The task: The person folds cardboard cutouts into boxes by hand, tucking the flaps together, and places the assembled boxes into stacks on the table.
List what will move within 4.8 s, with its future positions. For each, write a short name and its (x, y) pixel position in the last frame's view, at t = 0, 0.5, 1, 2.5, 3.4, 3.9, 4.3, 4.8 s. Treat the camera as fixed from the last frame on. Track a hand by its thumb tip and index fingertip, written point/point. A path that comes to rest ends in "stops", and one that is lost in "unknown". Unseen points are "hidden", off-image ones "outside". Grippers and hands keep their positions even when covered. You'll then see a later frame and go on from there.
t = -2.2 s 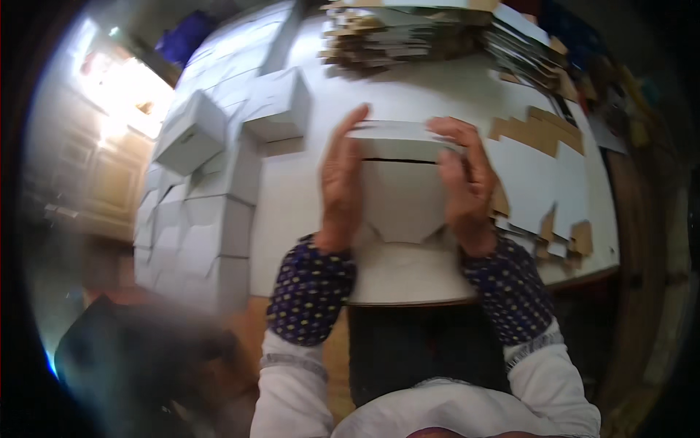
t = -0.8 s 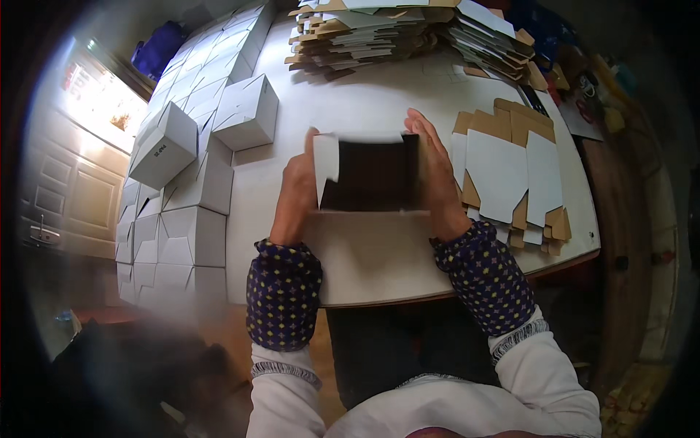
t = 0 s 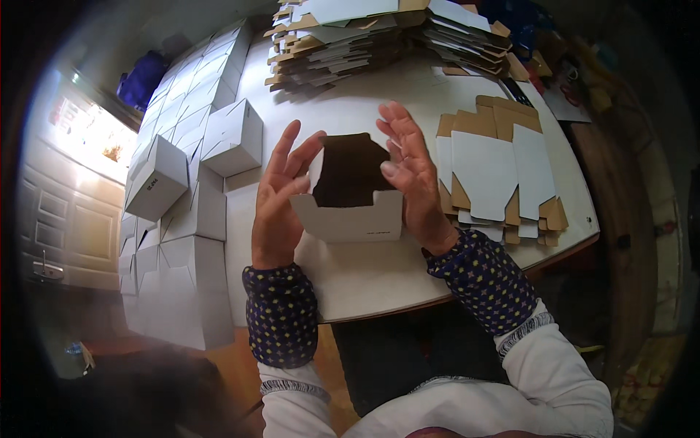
white cardboard box: (352, 188) (345, 187) (353, 185) (358, 194) (364, 201) (352, 177) (355, 194) (350, 181)
left hand: (309, 173)/(302, 126) (314, 176)/(289, 129) (335, 176)/(324, 128) (328, 177)/(336, 146) (353, 199)/(335, 135) (338, 192)/(303, 129) (343, 204)/(328, 134) (306, 178)/(306, 144)
right hand: (387, 158)/(386, 106) (369, 166)/(362, 122) (372, 167)/(362, 133) (379, 175)/(359, 149) (373, 196)/(364, 136) (384, 164)/(378, 114) (392, 155)/(372, 126) (401, 154)/(396, 106)

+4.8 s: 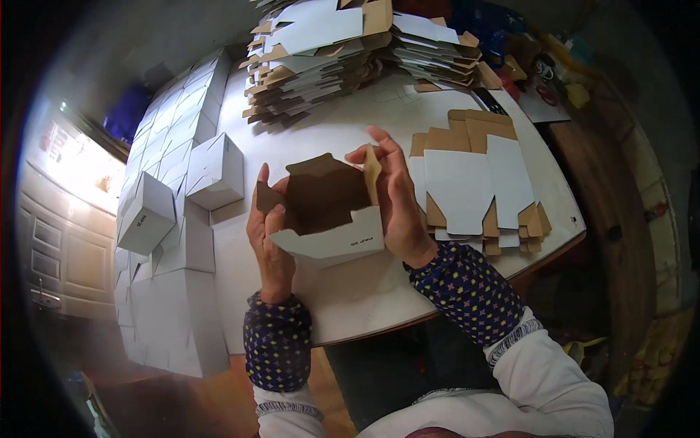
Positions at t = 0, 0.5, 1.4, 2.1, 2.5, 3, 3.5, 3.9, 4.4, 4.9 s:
left hand: (285, 210)/(283, 176) (282, 203)/(285, 176) (300, 202)/(288, 168) (297, 200)/(301, 173) (285, 197)/(291, 176) (303, 197)/(302, 164) (298, 206)/(293, 163) (303, 215)/(304, 168) (315, 213)/(318, 173) (306, 210)/(302, 174)
right hand: (371, 181)/(365, 133) (353, 194)/(361, 134) (353, 198)/(344, 159) (357, 197)/(345, 153) (358, 198)/(342, 150) (348, 196)/(335, 158) (340, 199)/(329, 184) (340, 205)/(326, 180) (343, 200)/(327, 170) (347, 192)/(335, 165)

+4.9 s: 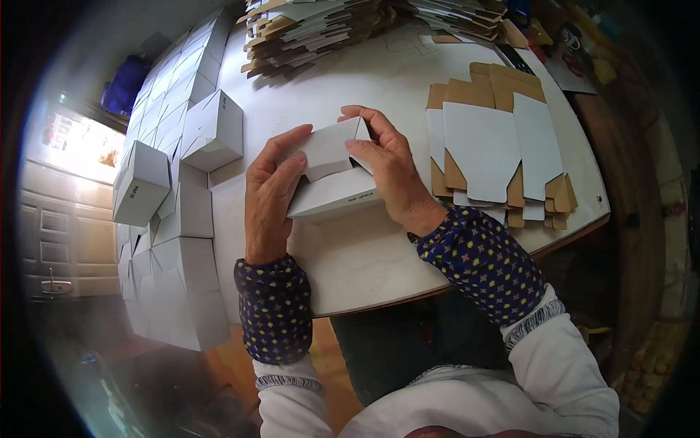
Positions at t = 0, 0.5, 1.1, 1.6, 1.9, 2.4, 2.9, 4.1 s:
white cardboard box: (334, 170) (335, 170) (311, 172) (337, 142) (327, 136) (266, 127) (264, 112) (264, 112)
white cardboard box: (498, 142) (498, 142) (498, 142) (498, 142) (498, 142) (498, 142) (498, 142) (425, 118)
left hand: (307, 166)/(304, 126) (315, 172)/(286, 118) (249, 148)/(261, 128) (308, 153)/(292, 126) (348, 162)/(284, 115) (285, 147)/(253, 117) (285, 144)/(282, 107) (360, 162)/(358, 130)
right hand: (354, 146)/(341, 116) (350, 153)/(343, 105) (323, 199)/(323, 118) (329, 182)/(362, 98) (333, 179)/(358, 99) (333, 186)/(337, 118) (423, 152)/(440, 99) (474, 103)/(486, 85)

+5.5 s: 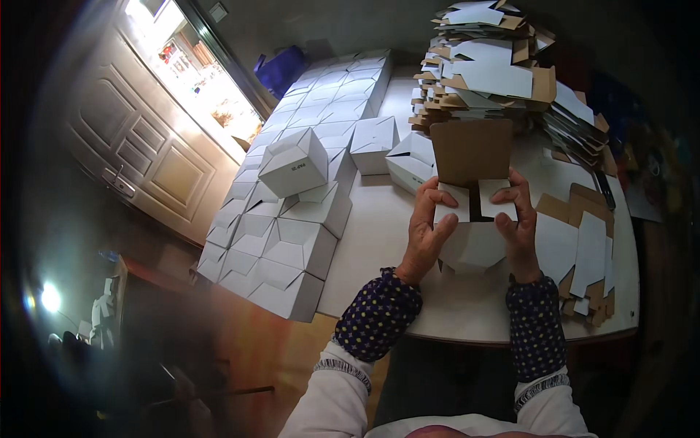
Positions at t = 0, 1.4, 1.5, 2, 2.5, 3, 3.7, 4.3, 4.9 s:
white cardboard box: (474, 214) (469, 230) (465, 232) (464, 230) (465, 232) (459, 243) (471, 229) (478, 236) (481, 241)
left hand: (455, 221)/(453, 187) (441, 200)/(450, 182) (438, 199)/(447, 184) (432, 197)/(447, 185) (427, 199)/(450, 201) (436, 198)/(454, 201) (443, 209)/(443, 209) (456, 211)/(454, 180) (464, 224)/(463, 194)
right hand: (488, 217)/(490, 196) (509, 203)/(500, 186) (506, 205)/(499, 189) (502, 209)/(494, 201) (506, 206)/(491, 208) (499, 202)/(487, 202) (525, 197)/(517, 180) (512, 226)/(513, 193) (521, 221)/(516, 194)

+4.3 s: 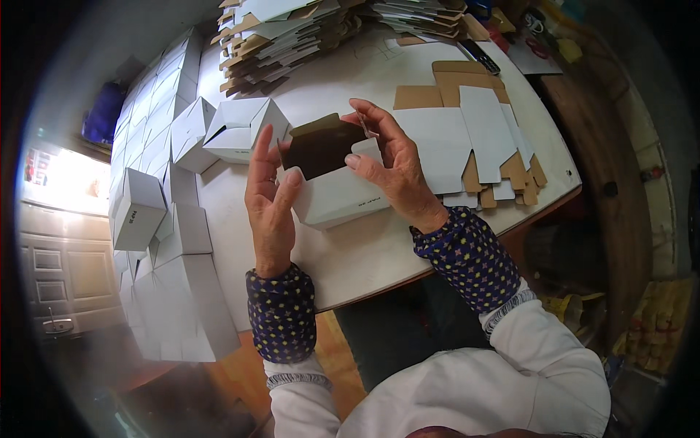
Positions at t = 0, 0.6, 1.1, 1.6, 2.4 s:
left hand: (283, 167)/(273, 130) (300, 176)/(290, 140) (298, 177)/(281, 145) (305, 182)/(283, 145) (311, 180)/(302, 140)
right hand: (361, 147)/(349, 107) (371, 135)/(352, 107) (359, 157)/(360, 112) (350, 167)/(344, 123) (353, 160)/(351, 122)

